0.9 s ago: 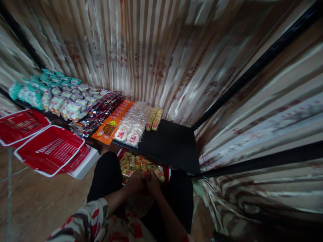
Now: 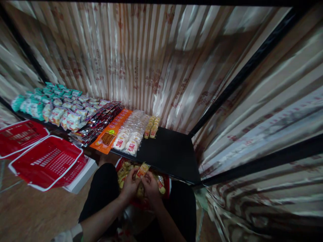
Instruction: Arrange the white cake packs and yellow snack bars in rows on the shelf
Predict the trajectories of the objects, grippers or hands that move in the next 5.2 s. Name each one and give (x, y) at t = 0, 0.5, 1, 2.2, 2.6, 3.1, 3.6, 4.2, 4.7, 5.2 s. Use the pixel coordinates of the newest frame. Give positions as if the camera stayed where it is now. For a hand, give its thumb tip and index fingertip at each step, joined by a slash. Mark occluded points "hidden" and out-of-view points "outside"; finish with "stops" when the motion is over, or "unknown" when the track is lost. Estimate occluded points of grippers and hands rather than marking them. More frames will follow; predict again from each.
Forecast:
yellow snack bar: (143, 171) (150, 146) (148, 134) stops
yellow snack bar: hidden hidden hidden hidden hidden (135, 178) (147, 157) (155, 139) (153, 135) (153, 134)
left hand: (138, 178)/(140, 170) (148, 157)/(148, 151) (150, 143)/(148, 138) (141, 167)/(146, 168) (128, 188)/(129, 180) (133, 181)/(134, 176) (146, 160)/(146, 156) (154, 150)/(154, 143) (153, 144)/(154, 139) (154, 144)/(154, 139)
right hand: (142, 176)/(142, 172) (151, 150)/(152, 145) (149, 138)/(150, 136) (148, 165)/(146, 163) (134, 187)/(131, 183) (140, 177)/(142, 171) (148, 162)/(150, 157) (156, 143)/(157, 140) (155, 139)/(156, 136) (155, 138)/(156, 135)

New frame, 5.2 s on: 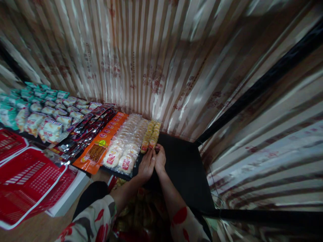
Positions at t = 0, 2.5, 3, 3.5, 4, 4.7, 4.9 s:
yellow snack bar: hidden (138, 205) (151, 174) (152, 157) (152, 150) stops
left hand: (153, 158)/(153, 151) (131, 212)/(131, 207) (141, 183)/(141, 175) (146, 176)/(151, 163) (146, 170)/(152, 157) (148, 167)/(151, 157) (148, 167)/(151, 157)

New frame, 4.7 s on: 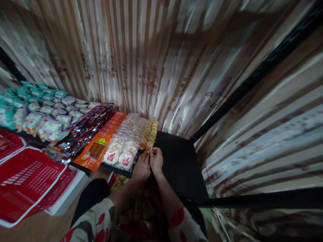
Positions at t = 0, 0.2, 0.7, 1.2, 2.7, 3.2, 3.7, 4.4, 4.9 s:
left hand: (148, 163)/(150, 154) (147, 163)/(150, 153) (144, 177)/(150, 172) (122, 213)/(124, 207) (129, 208)/(130, 202) (132, 212)/(137, 199) (129, 206)/(137, 197) (131, 211)/(140, 196) (140, 196)/(140, 193)
right hand: (151, 151)/(152, 150) (151, 151)/(151, 151) (152, 168)/(151, 162) (130, 213)/(126, 208) unknown

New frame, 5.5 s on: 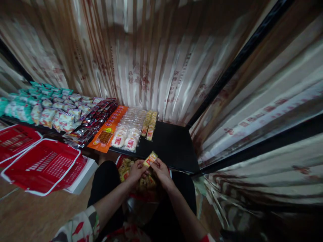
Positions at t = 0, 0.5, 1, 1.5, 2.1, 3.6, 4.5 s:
yellow snack bar: (150, 159) (148, 144) (145, 135) stops
left hand: (149, 166)/(146, 163) (144, 160)/(145, 154) (145, 145)/(144, 140) (145, 145)/(145, 139) (147, 143)/(147, 137) (142, 185)/(139, 180) (145, 170)/(143, 167)
right hand: (150, 162)/(150, 161) (148, 146)/(149, 143) (145, 138)/(147, 133) (148, 140)/(146, 134) (151, 143)/(149, 136) (146, 184)/(142, 182) (152, 177)/(151, 175)

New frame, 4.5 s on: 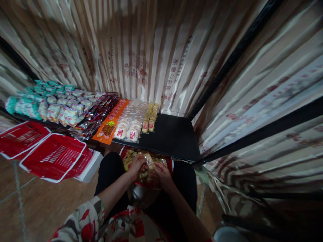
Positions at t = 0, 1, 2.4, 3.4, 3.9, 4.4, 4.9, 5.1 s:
yellow snack bar: (149, 161) (169, 151) (152, 129) stops
yellow snack bar: hidden hidden hidden hidden hidden (147, 167) (152, 162) (155, 158)
left hand: (147, 159)/(146, 157) (165, 153)/(165, 147) (148, 141)/(151, 133) unknown
right hand: (154, 165)/(153, 164) (176, 155)/(176, 151) (153, 131)/(155, 125) (152, 167)/(149, 165) (153, 172)/(149, 167) (153, 173)/(151, 162) (156, 166)/(155, 158) (158, 162)/(158, 156)

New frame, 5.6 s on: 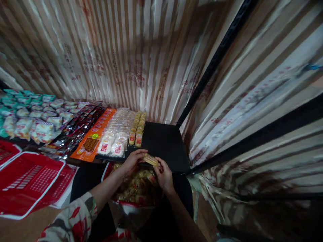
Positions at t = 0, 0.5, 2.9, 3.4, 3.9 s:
yellow snack bar: (151, 160) (159, 144) hidden (148, 118) (148, 118)
left hand: (146, 155)/(147, 152) (153, 142)/(154, 142) unknown
right hand: (156, 166)/(155, 159) (162, 149)/(163, 145) unknown

